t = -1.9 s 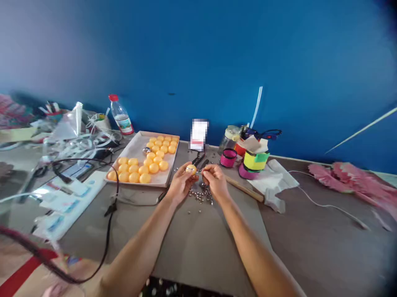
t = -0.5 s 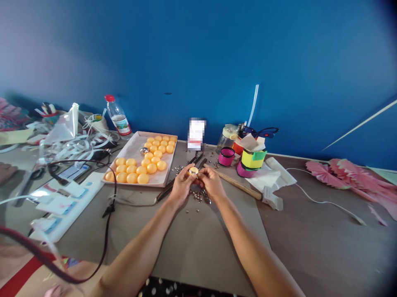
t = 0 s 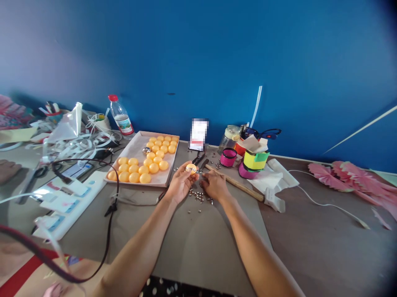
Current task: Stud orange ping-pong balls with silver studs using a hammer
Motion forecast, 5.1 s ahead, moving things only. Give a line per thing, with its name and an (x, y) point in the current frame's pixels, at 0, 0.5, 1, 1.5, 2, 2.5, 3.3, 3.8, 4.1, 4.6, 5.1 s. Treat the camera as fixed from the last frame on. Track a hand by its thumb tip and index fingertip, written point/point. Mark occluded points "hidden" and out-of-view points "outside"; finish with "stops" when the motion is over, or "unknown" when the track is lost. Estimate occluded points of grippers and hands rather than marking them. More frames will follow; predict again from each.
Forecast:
left hand: (192, 170)/(191, 162) (192, 169)/(190, 162) (194, 171)/(193, 164) (195, 170)/(196, 169) stops
right hand: (203, 180)/(202, 177) (201, 183)/(198, 185) (203, 172)/(205, 173) (200, 174)/(200, 173) (199, 174)/(200, 174) (199, 175)/(201, 176) (202, 172)/(202, 176) (199, 173)/(200, 177) stops

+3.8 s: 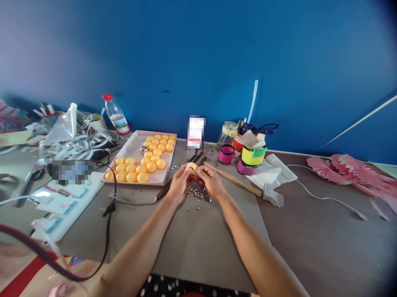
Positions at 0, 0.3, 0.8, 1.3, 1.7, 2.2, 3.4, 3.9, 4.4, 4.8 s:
right hand: (197, 171)/(197, 174) (197, 171)/(198, 175) (196, 171)/(198, 177) (196, 171)/(199, 177) (199, 172)/(197, 173) (202, 177)/(200, 178) (197, 172)/(198, 174) (202, 172)/(201, 170) (202, 177)/(201, 179) (201, 179)/(199, 180)

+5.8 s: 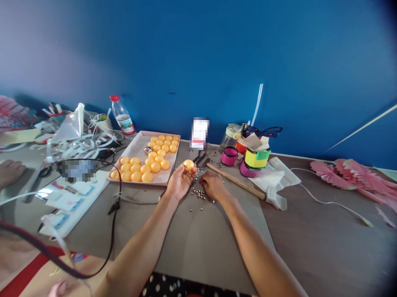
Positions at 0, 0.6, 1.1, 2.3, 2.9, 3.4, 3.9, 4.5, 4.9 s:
orange ping-pong ball: (189, 165) (188, 165) (192, 167) (196, 169) (197, 170) (197, 169) (191, 166) stops
left hand: (185, 164)/(189, 163) (185, 164)/(190, 164) (190, 166)/(191, 162) (196, 170)/(196, 165) (198, 171)/(196, 165) (199, 170)/(196, 165) (190, 166)/(190, 160) stops
right hand: (203, 182)/(199, 184) (204, 179)/(201, 180) (202, 173)/(201, 173) (200, 173)/(200, 175) (200, 172)/(202, 174) (200, 171)/(202, 174) (203, 183)/(201, 180) (198, 182)/(194, 184) (200, 182)/(198, 180)

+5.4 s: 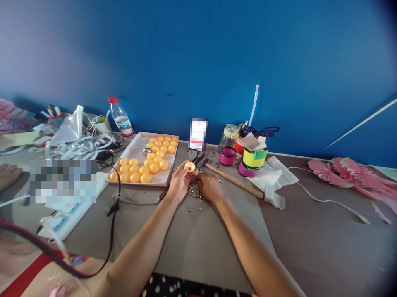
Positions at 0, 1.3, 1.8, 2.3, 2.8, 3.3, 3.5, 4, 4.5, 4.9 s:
right hand: (199, 181)/(196, 181) (200, 172)/(200, 172) (200, 172)/(200, 172) (199, 172)/(202, 174) (203, 181)/(201, 179) (202, 181)/(200, 180) (204, 180)/(201, 181) (202, 171)/(202, 171) stops

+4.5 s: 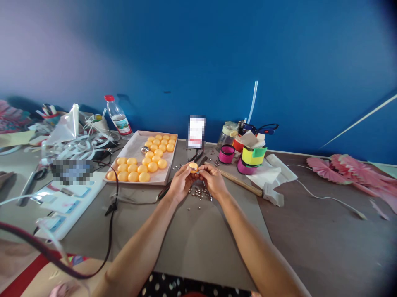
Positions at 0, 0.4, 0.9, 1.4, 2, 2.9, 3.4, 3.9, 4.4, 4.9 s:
right hand: (199, 171)/(200, 171) (199, 171)/(199, 171) (198, 172)/(200, 171) (202, 168)/(203, 170) (201, 179)/(199, 179) (204, 178)/(201, 178) (201, 176)/(195, 175) (199, 177)/(197, 176) (198, 172)/(198, 172) (197, 172)/(197, 172)

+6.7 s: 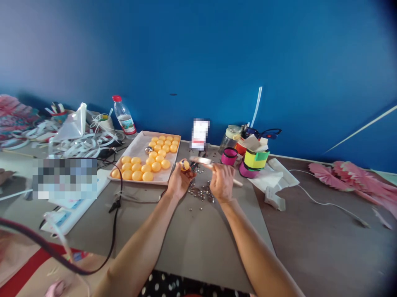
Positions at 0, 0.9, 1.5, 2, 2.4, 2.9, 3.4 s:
left hand: (180, 161)/(186, 162) (186, 164)/(185, 157) (188, 165)/(187, 157) (195, 168)/(191, 161) stops

